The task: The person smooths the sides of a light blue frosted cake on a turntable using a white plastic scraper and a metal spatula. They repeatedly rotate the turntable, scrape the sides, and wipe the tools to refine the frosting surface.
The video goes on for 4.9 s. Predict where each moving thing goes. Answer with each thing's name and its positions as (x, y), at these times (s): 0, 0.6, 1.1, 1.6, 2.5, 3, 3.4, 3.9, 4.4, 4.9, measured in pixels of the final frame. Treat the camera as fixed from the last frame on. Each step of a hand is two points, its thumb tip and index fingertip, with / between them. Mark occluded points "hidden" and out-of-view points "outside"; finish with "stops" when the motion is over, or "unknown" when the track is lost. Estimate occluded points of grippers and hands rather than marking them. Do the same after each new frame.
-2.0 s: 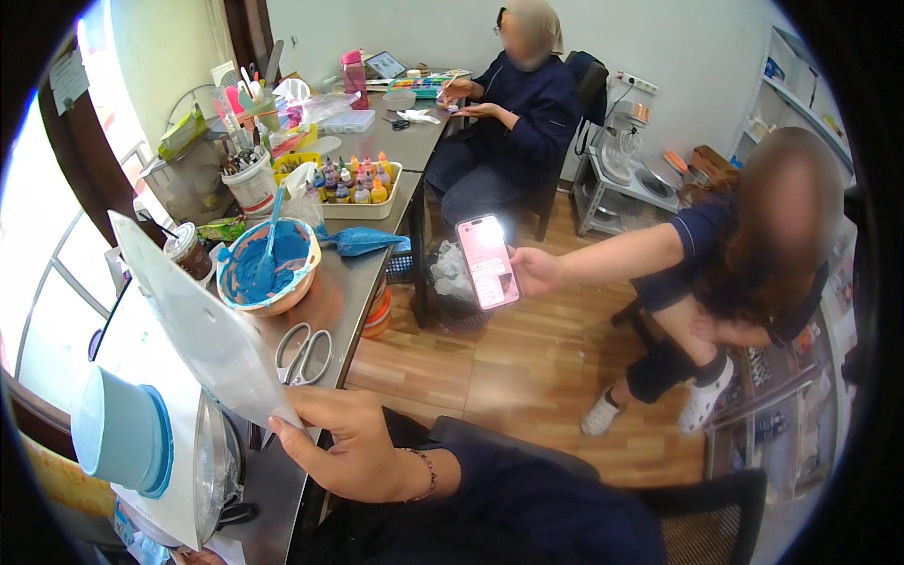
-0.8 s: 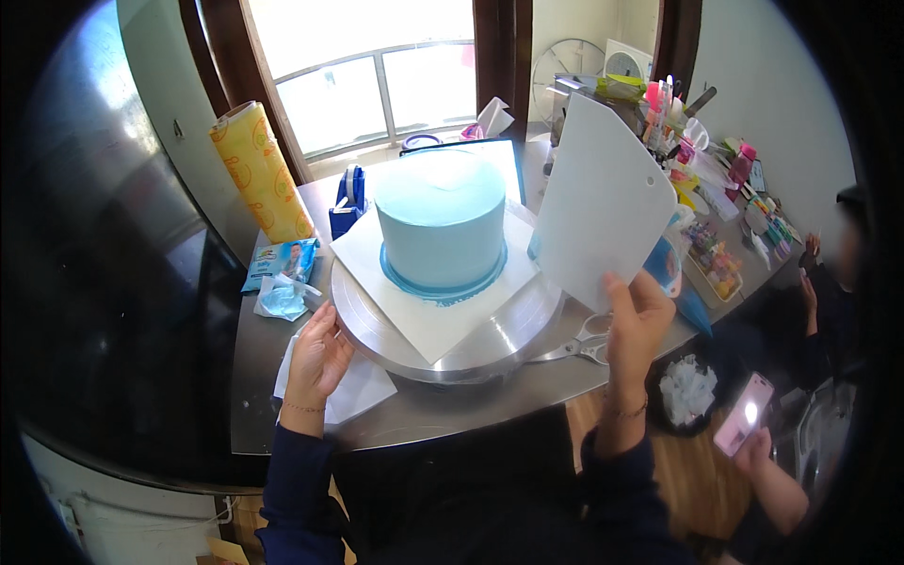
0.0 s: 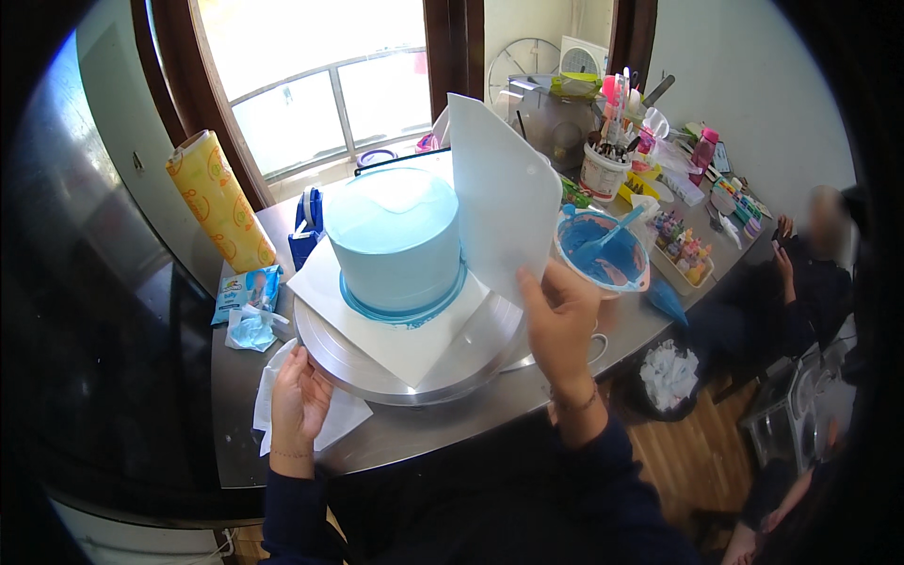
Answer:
white plastic scraper: (501, 198) (506, 209) (513, 213) (519, 213) (511, 215) (517, 229) (521, 228) (521, 229) (511, 233) (527, 266)
left hand: (296, 347)/(310, 336) (401, 450)/(393, 388) (430, 454)/(433, 403) (430, 446)/(431, 400) (443, 450)/(434, 387) (430, 430)/(401, 380) (452, 444)/(442, 385) (409, 431)/(366, 376) (428, 435)/(392, 373) (464, 469)/(464, 396)
right hand: (523, 273)/(522, 252) (522, 295)/(521, 268) (524, 305)/(522, 284) (527, 304)/(529, 276) (514, 310)/(515, 288) (519, 325)/(519, 300) (522, 330)/(523, 307) (525, 326)/(523, 306) (514, 331)/(513, 307) (534, 391)/(539, 367)

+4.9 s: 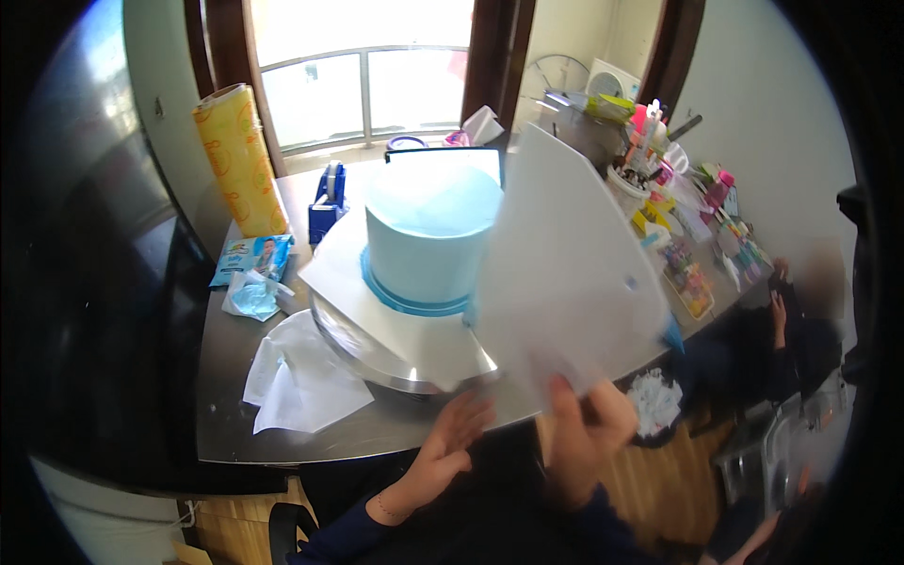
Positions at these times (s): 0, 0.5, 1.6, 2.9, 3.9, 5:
white plastic scraper: (565, 268) (684, 334) (360, 445) (191, 556) outside (219, 560)
left hand: (465, 465)/(474, 392) (367, 379)/(380, 355) (379, 527)/(370, 470) outside/(164, 540) outside outside/(178, 546)
right hand: (556, 390)/(564, 368) (688, 419)/(691, 400) (397, 507)/(382, 466) outside outside outside

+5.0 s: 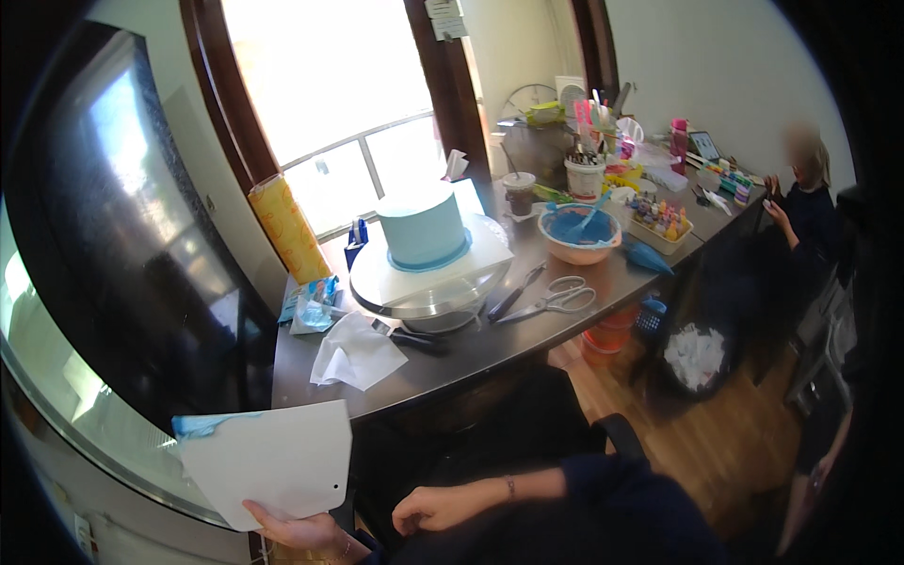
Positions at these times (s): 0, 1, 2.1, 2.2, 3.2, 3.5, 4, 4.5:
white plastic scraper: (271, 460) (332, 434) (329, 424) (331, 420) (339, 399) stops
metal spatula with black handle: (387, 331) (387, 331) (387, 331) (387, 331) (388, 323) (379, 330) (378, 329) (356, 340)
left hand: (242, 505)/(237, 479) (292, 437)/(285, 430) (288, 425)/(276, 421) (290, 422)/(278, 417) (302, 383)/(284, 371) (299, 370)/(282, 357) (306, 372)/(289, 360) (340, 368)/(341, 347)
right hand: (422, 524)/(408, 532) (357, 377)/(363, 372) (387, 363)/(384, 356) (396, 359)/(393, 352) (428, 356)/(424, 345) (426, 354)/(410, 337) (418, 352)/(403, 334) (420, 387)/(408, 362)

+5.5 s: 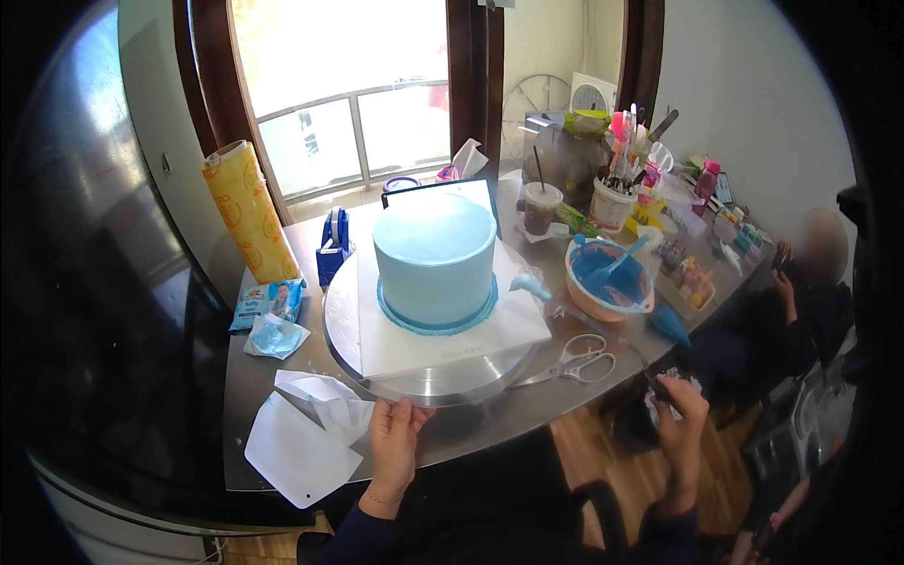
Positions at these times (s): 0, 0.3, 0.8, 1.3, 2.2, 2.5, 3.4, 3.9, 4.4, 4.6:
metal spatula with black handle: (610, 336) (538, 365) (328, 406) (301, 401) (596, 391) (585, 381) (580, 386) (581, 390) stops
left hand: (404, 401)/(413, 395) (421, 406)/(427, 397) (215, 366)/(225, 363) (222, 335)/(244, 340) (328, 341)/(338, 332) (323, 330)/(329, 326) (331, 347)/(338, 339) (375, 388)/(379, 381) (417, 427)/(422, 400) (421, 428)/(421, 399)
right hand: (659, 401)/(662, 380) (590, 451)/(583, 424) (351, 421)/(353, 433) (312, 401)/(320, 420) (652, 457)/(629, 438) (630, 426)/(609, 424) (628, 425)/(604, 419) (630, 428)/(603, 422) stops

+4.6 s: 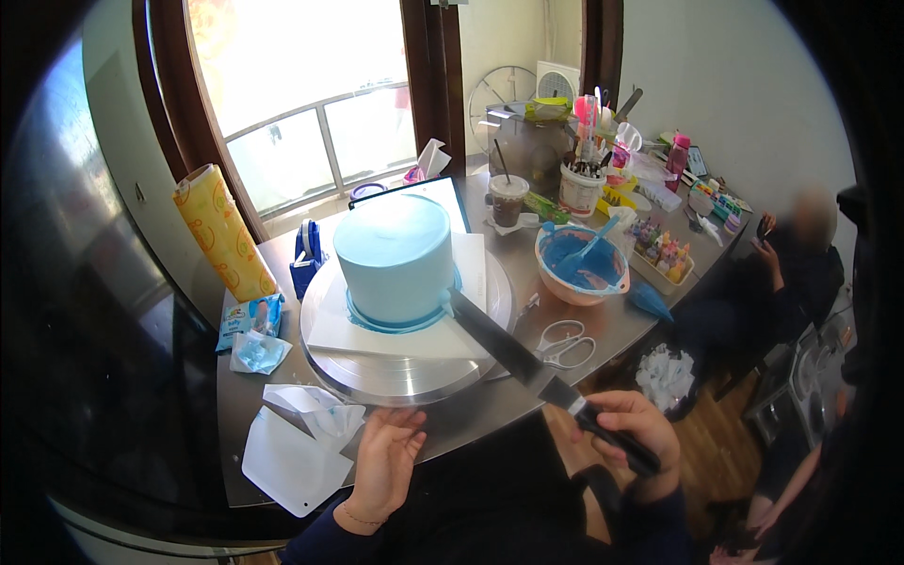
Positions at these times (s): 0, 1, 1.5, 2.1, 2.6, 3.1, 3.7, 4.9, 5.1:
metal spatula with black handle: (549, 383) (549, 447) (437, 457) (408, 465) (312, 415) (296, 395) (300, 408) (545, 369) (544, 370)
left hand: (402, 428)/(400, 400) (347, 424)/(352, 382) (287, 457)/(279, 435) (281, 428)/(294, 399) (272, 485)/(259, 458) (278, 503)/(264, 480) (273, 506)/(257, 484) (306, 359)/(321, 358) (298, 349)/(312, 350)
right hand: (606, 414)/(579, 411) (645, 472)/(618, 455) (525, 485)/(503, 471) (481, 494)/(460, 471) (351, 451)/(345, 444) (313, 407)/(316, 413) (320, 408)/(310, 432) (592, 410)/(567, 398) (593, 410)/(569, 400)

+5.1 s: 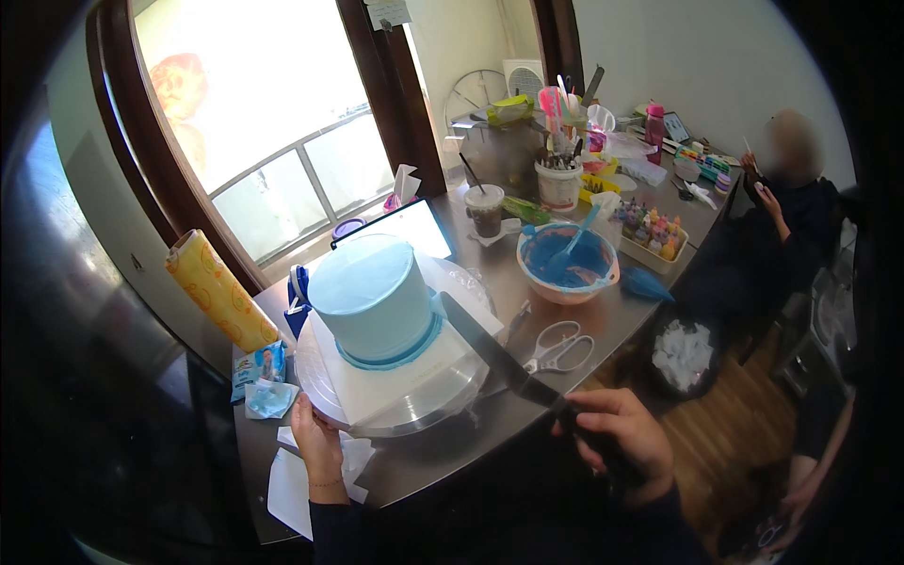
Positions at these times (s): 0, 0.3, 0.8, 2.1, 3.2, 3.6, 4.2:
metal spatula with black handle: (528, 383) (524, 378) (516, 378) (498, 378) (444, 508) (392, 481) (402, 460)
left hand: (300, 392)/(313, 391) (302, 396)/(314, 395) (347, 427)/(354, 422) (432, 473)/(406, 419) (443, 471)/(422, 421) (420, 468)/(402, 418) (419, 525)/(437, 497)
right hand: (584, 416)/(560, 409) (577, 410)/(553, 402) (572, 411)/(551, 401) (549, 416)/(532, 395) (566, 531)/(530, 510) (496, 504)/(465, 486) (480, 485)/(456, 460)

